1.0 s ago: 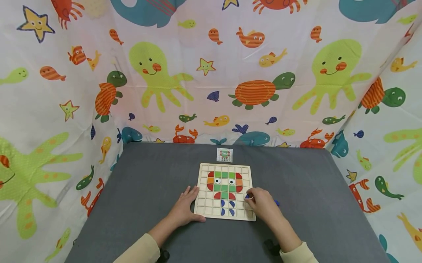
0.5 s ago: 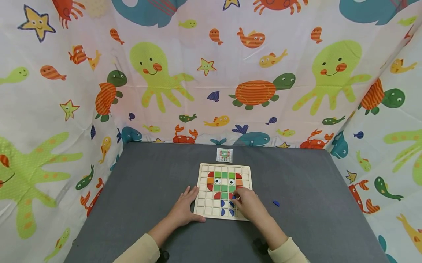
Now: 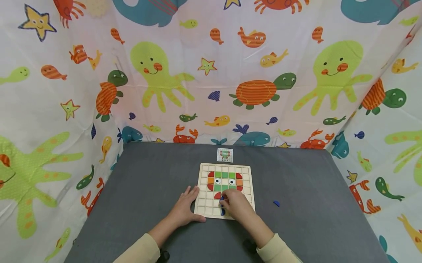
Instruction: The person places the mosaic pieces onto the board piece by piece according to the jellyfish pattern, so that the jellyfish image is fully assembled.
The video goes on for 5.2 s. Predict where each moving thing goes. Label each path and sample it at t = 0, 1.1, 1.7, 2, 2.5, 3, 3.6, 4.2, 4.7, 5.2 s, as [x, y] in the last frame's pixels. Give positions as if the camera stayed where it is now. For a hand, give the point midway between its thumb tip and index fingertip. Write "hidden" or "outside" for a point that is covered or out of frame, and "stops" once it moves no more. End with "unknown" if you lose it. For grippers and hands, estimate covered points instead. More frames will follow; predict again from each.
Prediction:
blue semicircle mosaic piece: [277, 203] [277, 203] [277, 203] [277, 203] [278, 204] [276, 205] [276, 202] [268, 198] [251, 196] [230, 202]
right hand: [222, 199] [224, 199] [261, 197] [276, 200] [277, 203] [274, 204] [274, 203] [268, 198] [249, 195] [229, 201]

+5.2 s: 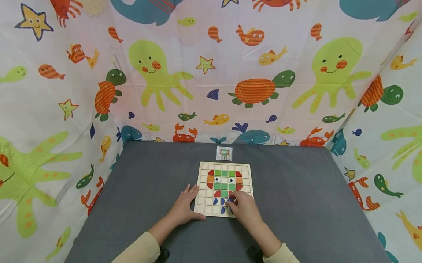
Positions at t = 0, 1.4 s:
blue semicircle mosaic piece: [229, 200] [216, 208]

